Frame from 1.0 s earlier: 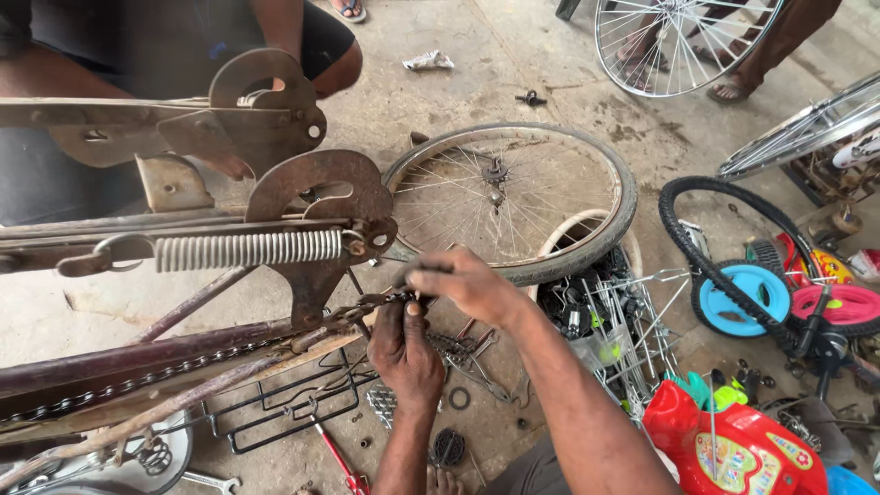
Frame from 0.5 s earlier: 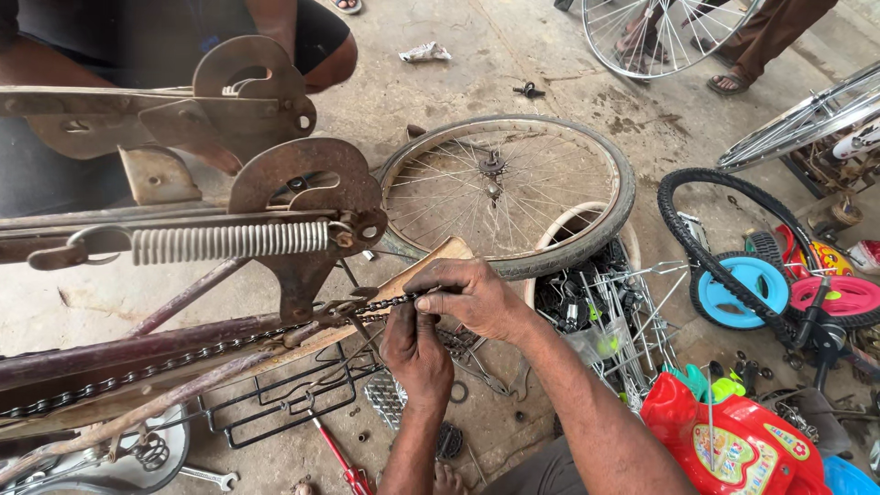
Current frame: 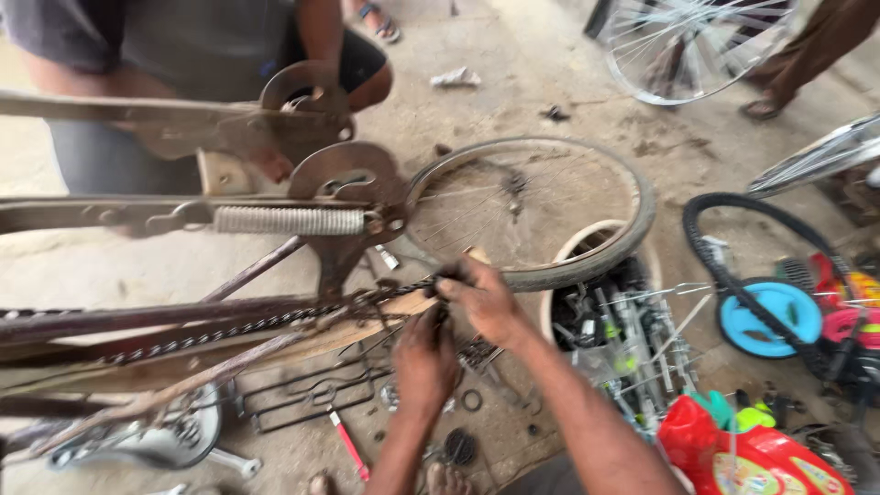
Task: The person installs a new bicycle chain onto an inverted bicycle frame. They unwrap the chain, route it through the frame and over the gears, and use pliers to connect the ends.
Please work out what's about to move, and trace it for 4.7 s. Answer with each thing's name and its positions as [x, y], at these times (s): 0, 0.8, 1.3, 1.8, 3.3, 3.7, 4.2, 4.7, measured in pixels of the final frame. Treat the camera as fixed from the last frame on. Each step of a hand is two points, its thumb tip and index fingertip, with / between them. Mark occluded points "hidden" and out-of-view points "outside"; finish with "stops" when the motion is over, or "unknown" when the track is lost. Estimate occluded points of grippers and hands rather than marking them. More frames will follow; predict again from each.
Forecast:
dark metal bicycle chain: [369, 300] hidden hidden [321, 323] [328, 329] [306, 328] [299, 328] [320, 335]
left hand: [444, 324]/[438, 305] [426, 246]/[402, 253] [435, 246]/[398, 242] [354, 366]/[328, 326] [317, 368]/[321, 351] [309, 377]/[316, 357] [339, 368]/[350, 345] [221, 361]/[255, 341]
right hand: [438, 284]/[431, 279] [407, 292]/[403, 278] unknown

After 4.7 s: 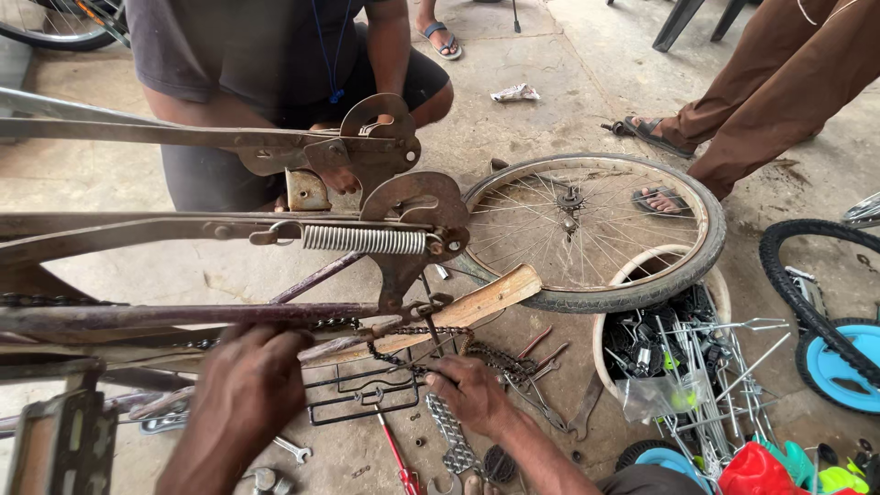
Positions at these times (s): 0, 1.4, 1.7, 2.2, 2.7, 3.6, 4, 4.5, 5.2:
dark metal bicycle chain: [374, 341] [365, 325] [373, 329] [372, 325] [387, 332] [379, 349] [373, 353] [380, 355] [380, 342]
left hand: [288, 358]/[318, 342] [330, 264]/[323, 271] [261, 242]/[253, 260] [215, 238]/[239, 246] [289, 344]/[308, 305] [437, 411]/[454, 382] [452, 401]/[455, 389] stops
right hand: [427, 379]/[425, 366] [425, 366]/[427, 352] [448, 361]/[449, 350] [469, 364]/[470, 349] [459, 381]/[462, 377] [473, 400]/[458, 386] [462, 406]/[454, 393] [464, 396]/[462, 378] [491, 337]/[490, 337]

